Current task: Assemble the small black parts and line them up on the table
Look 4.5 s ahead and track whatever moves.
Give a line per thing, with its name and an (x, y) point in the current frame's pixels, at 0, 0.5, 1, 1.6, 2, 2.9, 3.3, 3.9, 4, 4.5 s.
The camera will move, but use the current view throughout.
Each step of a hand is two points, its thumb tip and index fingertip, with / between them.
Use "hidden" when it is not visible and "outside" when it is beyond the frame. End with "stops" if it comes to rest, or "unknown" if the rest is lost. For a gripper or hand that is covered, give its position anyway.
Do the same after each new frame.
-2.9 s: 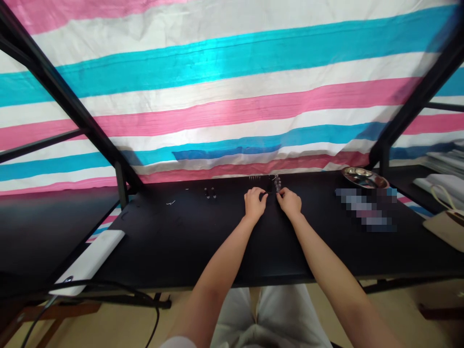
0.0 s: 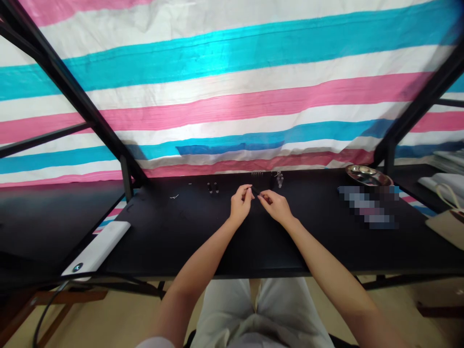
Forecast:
small black cylindrical part with metal tip: (256, 194) (257, 194) (258, 195) (256, 194) (226, 187) stops
left hand: (251, 191)/(252, 186) (260, 195)/(258, 193) (259, 196)/(258, 194) (258, 195)/(255, 199) (229, 189)/(227, 190) (226, 191)/(223, 192) (226, 192)/(223, 193) (236, 196)/(231, 197) (239, 197)/(235, 198) (265, 203)/(264, 197)
right hand: (261, 198)/(260, 197) (260, 200)/(259, 201) (259, 201)/(262, 204) (259, 200)/(259, 199) (258, 203)/(255, 199) (258, 203)/(255, 201) (259, 203)/(255, 201) (275, 193)/(274, 195) (278, 195)/(278, 196) (279, 190)/(283, 188)

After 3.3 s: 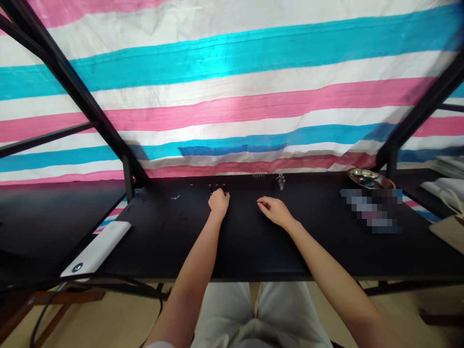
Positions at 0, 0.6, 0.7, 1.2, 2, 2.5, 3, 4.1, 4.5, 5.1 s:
small black cylindrical part with metal tip: hidden hidden hidden (283, 190) (282, 188) (282, 187) (281, 188) (263, 199) (258, 202) (254, 197)
left hand: (228, 193)/(224, 195) (237, 197)/(233, 199) (241, 199)/(237, 200) (267, 205)/(266, 199) (278, 197)/(276, 180) (273, 192)/(273, 188) (266, 193)/(266, 190) (254, 200)/(252, 198) (256, 202)/(254, 199) (250, 199)/(250, 197)
right hand: (261, 205)/(257, 203) (277, 196)/(276, 197) (280, 197)/(279, 199) (281, 192)/(284, 191) (280, 189)/(284, 188) (281, 189)/(283, 189) (281, 190)/(281, 191) (268, 199)/(268, 201) (262, 201)/(260, 202) (254, 201)/(255, 200)

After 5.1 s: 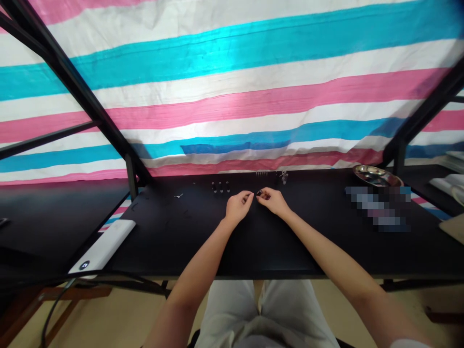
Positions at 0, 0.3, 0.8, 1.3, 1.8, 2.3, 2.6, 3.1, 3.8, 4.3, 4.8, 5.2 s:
small black cylindrical part with metal tip: (257, 194) (249, 186) (235, 186) stops
small black cylindrical part with metal tip: hidden hidden hidden hidden hidden (284, 182) (283, 180) (283, 180) (284, 180) (284, 181) (275, 181) (261, 190)
left hand: (253, 197)/(253, 195) (240, 196)/(238, 200) (236, 199)/(232, 202) (240, 199)/(236, 202) (244, 201)/(239, 206) (256, 208)/(251, 211) (265, 210)/(262, 212) (281, 197)/(281, 181) (281, 190)/(283, 178) (277, 188)/(277, 177) (257, 195)/(255, 181) (257, 196)/(253, 179)
right hand: (257, 199)/(258, 198) (247, 190)/(252, 192) (235, 191)/(237, 191) (234, 194)/(235, 191) (269, 197)/(269, 197) (282, 185)/(286, 182) (283, 183)/(284, 184) (283, 184)/(285, 184) (284, 183)/(285, 184) (284, 183)/(285, 184) (275, 186)/(276, 188) (264, 197)/(266, 197)

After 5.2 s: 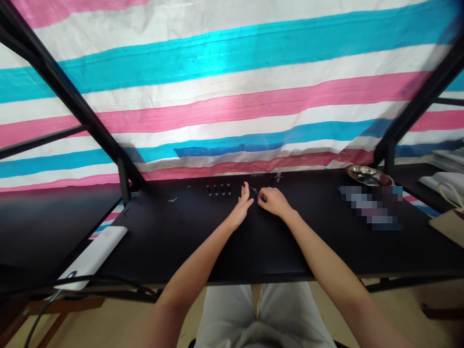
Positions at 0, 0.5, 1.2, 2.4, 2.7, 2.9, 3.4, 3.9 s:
left hand: (252, 199)/(247, 182) (252, 202)/(252, 183) (251, 206)/(258, 187) (251, 204)/(255, 187) (251, 198)/(254, 191) (250, 196)/(250, 194) stops

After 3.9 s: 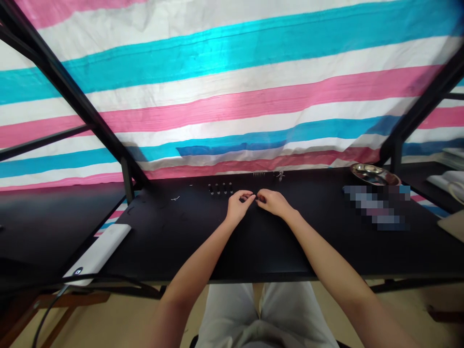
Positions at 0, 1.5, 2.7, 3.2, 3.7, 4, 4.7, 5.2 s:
small black cylindrical part with metal tip: (256, 196) (236, 188) stops
small black cylindrical part with metal tip: hidden hidden (279, 176) (276, 177) (261, 191) (255, 198) stops
left hand: (254, 197)/(253, 195) (244, 208)/(240, 208) (245, 208)/(241, 207) (245, 208)/(241, 206) (253, 206)/(253, 194) (252, 202)/(254, 195) (246, 196)/(246, 192) (251, 199)/(251, 195)
right hand: (258, 201)/(259, 200) (238, 194)/(238, 193) (273, 178)/(287, 170) (273, 179)/(274, 181) (262, 193)/(258, 189) (258, 200)/(251, 195) (259, 199)/(255, 189) (262, 197)/(256, 189)

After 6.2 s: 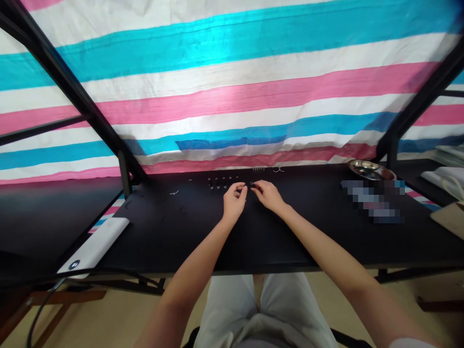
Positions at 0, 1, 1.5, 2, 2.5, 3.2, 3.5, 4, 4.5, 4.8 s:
left hand: (246, 188)/(245, 186) (256, 203)/(256, 196) (264, 211)/(264, 198) unknown
right hand: (253, 189)/(252, 188) (254, 191)/(254, 186) (268, 197)/(266, 187) unknown

